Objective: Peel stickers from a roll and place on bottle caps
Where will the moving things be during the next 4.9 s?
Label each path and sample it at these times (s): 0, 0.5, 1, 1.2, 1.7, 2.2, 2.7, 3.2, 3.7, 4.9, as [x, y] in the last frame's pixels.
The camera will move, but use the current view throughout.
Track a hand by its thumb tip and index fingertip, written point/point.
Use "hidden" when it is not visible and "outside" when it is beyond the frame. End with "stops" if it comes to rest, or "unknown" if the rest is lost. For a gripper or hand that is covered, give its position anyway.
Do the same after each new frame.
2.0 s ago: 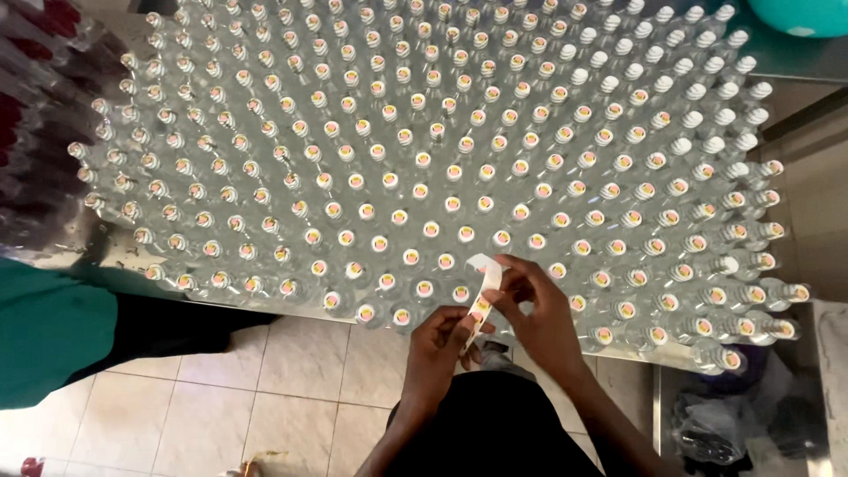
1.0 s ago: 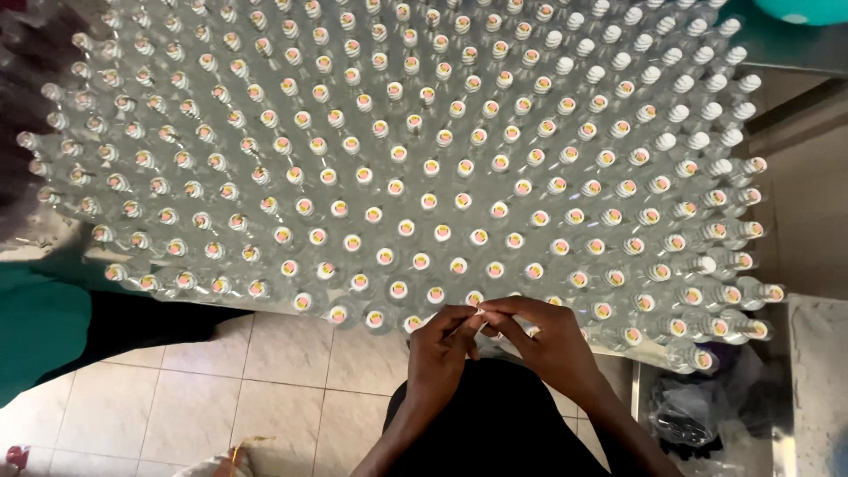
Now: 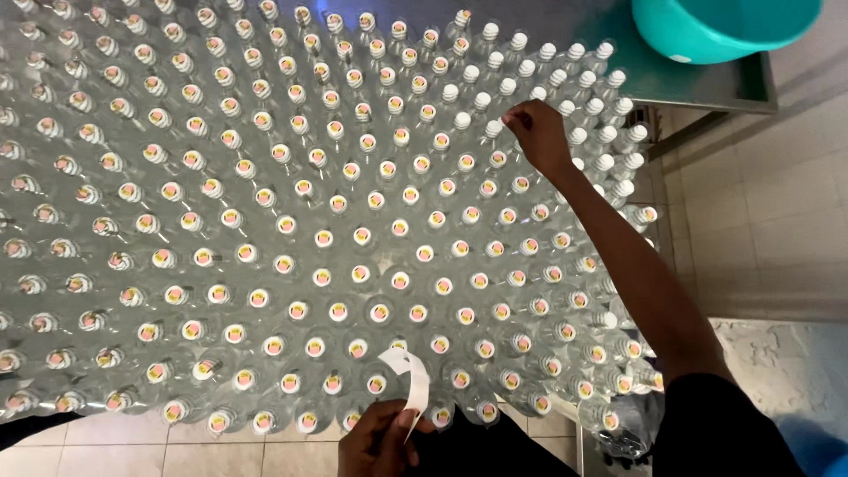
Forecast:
white sticker backing strip: [416, 380] [418, 376] [405, 384] [380, 381] [369, 406] [317, 454] [333, 474] [363, 432] [385, 399] [355, 385]
round pink and yellow sticker: hidden hidden hidden hidden [379, 399] [351, 429] [353, 437] [409, 398] [473, 136] [467, 115]
left hand: [408, 408]/[417, 411] [411, 401]/[419, 402] [397, 404]/[404, 402] [375, 400]/[382, 400] [356, 444]/[366, 430] [326, 463]/[335, 456] [334, 474]/[342, 467] [348, 451]/[354, 445] [371, 416]/[376, 412] [347, 398]/[352, 396]
right hand: [505, 116]/[506, 119] [494, 125]/[497, 128] [502, 128]/[500, 117] [475, 216]/[460, 199] [372, 404]/[373, 364] outside/[330, 454] outside/[339, 465] [406, 425]/[400, 421] [469, 133]/[493, 154] [468, 159]/[459, 157]

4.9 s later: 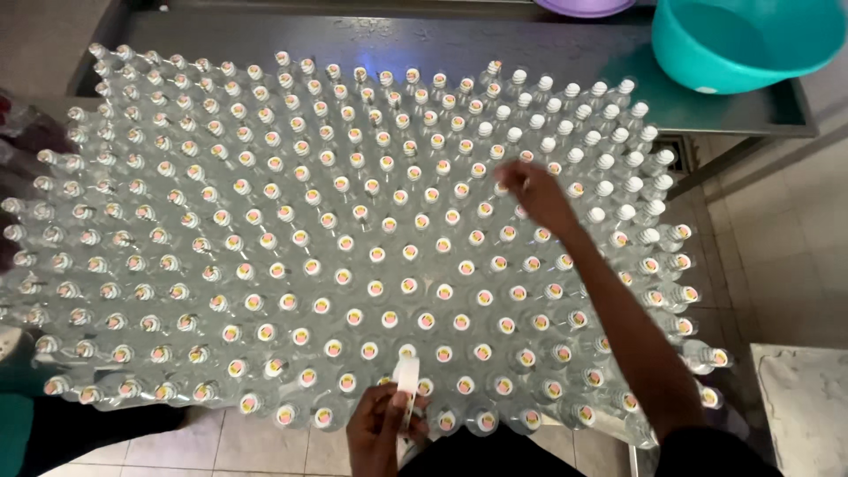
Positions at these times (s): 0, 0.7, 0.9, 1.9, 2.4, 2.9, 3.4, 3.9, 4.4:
white sticker backing strip: [407, 380] [415, 391] [407, 404] outside outside outside [810, 453] [757, 416] [790, 386]
round pink and yellow sticker: hidden [414, 405] [411, 409] outside outside outside [754, 377] [664, 330] [654, 332]
left hand: [400, 390]/[404, 391] [405, 418]/[415, 409] [400, 428]/[409, 422] outside outside outside outside [784, 439]/[788, 444] [813, 406]/[818, 408]
right hand: [505, 178]/[497, 177] [425, 384]/[427, 374] [421, 394]/[423, 390] outside outside outside [767, 373]/[753, 373] [673, 326]/[660, 327] [658, 329]/[647, 326]

